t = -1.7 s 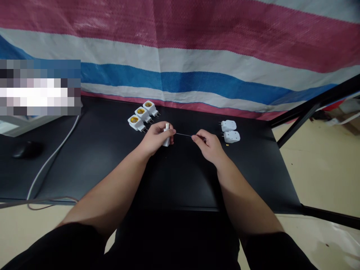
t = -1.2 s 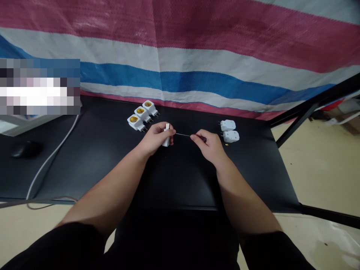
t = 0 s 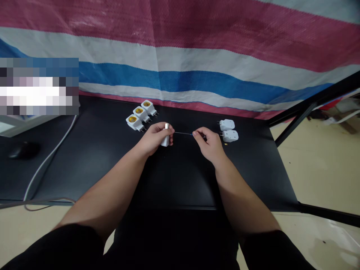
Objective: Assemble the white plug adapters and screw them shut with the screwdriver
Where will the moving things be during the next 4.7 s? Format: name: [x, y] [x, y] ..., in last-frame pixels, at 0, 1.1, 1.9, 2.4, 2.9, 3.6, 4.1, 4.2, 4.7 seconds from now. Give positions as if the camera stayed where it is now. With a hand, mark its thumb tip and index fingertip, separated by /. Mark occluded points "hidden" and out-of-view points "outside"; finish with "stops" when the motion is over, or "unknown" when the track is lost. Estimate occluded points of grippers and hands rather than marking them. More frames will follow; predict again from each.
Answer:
left hand: [177, 131]/[172, 132] [177, 131]/[173, 132] [178, 131]/[173, 132] [176, 133]/[172, 132] [174, 132]/[171, 131] [172, 127]/[172, 130] stops
right hand: [193, 131]/[194, 138] [185, 141]/[187, 142] [185, 141]/[187, 141] [188, 138]/[189, 135] [187, 139]/[190, 137] [190, 136]/[191, 133] [191, 134]/[194, 139] [192, 133]/[194, 142] [189, 137]/[192, 137]

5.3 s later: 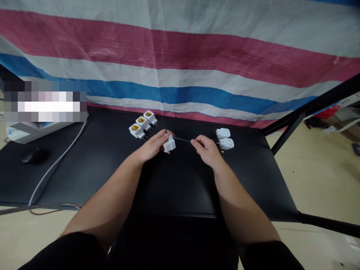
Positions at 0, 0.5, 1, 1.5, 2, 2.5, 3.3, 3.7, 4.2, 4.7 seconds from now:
white plug adapter: [169, 144] [153, 127] [156, 136] [156, 138] [151, 129] [146, 127] [141, 125] [152, 130] [164, 137] [168, 139]
screwdriver with red and blue handle: [190, 142] [188, 144] [184, 147] [185, 148] [185, 148] [184, 148] [182, 147] [181, 146] hidden hidden
left hand: [171, 134]/[174, 136] [158, 135]/[147, 120] [159, 142]/[160, 131] [159, 141]/[160, 134] [146, 125]/[146, 122] [145, 121]/[150, 121] [138, 118]/[143, 118] [148, 122]/[149, 123] [161, 130]/[160, 128] [166, 128]/[166, 131]
right hand: [190, 140]/[194, 147] [189, 145]/[192, 145] [187, 151]/[190, 150] [188, 153]/[190, 151] [188, 152]/[190, 151] [186, 150]/[189, 149] [161, 126]/[162, 127] [166, 127]/[164, 128] [170, 135]/[171, 139] [169, 136]/[178, 138]

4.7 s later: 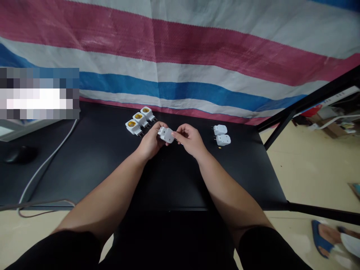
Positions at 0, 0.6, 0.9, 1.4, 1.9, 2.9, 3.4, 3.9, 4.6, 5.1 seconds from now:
white plug adapter: [166, 135] [164, 135] [158, 133] [162, 135] [164, 137] [163, 135] stops
screwdriver with red and blue handle: hidden [184, 145] [194, 133] [189, 138] [189, 140] [186, 140] [186, 143] stops
left hand: [165, 125]/[165, 128] [163, 128]/[168, 131] [156, 126]/[161, 127] [159, 127]/[164, 128] [162, 127]/[166, 129] [162, 127]/[163, 129] [165, 127]/[163, 129] [163, 127]/[163, 129] [159, 126]/[165, 128] [160, 129]/[165, 129]
right hand: [168, 132]/[177, 134] [185, 148]/[187, 145] [195, 138]/[194, 138] [192, 141]/[190, 139] [191, 141]/[190, 142] [186, 142]/[188, 143] [188, 138]/[189, 148] [185, 144]/[187, 142] [185, 143]/[187, 145] [184, 146]/[185, 145]

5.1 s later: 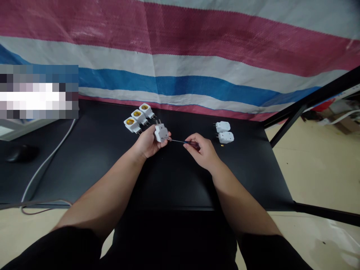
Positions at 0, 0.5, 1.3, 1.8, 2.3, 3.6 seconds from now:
left hand: [159, 126]/[164, 127] [159, 123]/[163, 126] [162, 121]/[158, 125] [161, 121]/[156, 124] [161, 118]/[156, 123] [155, 125]/[151, 126]

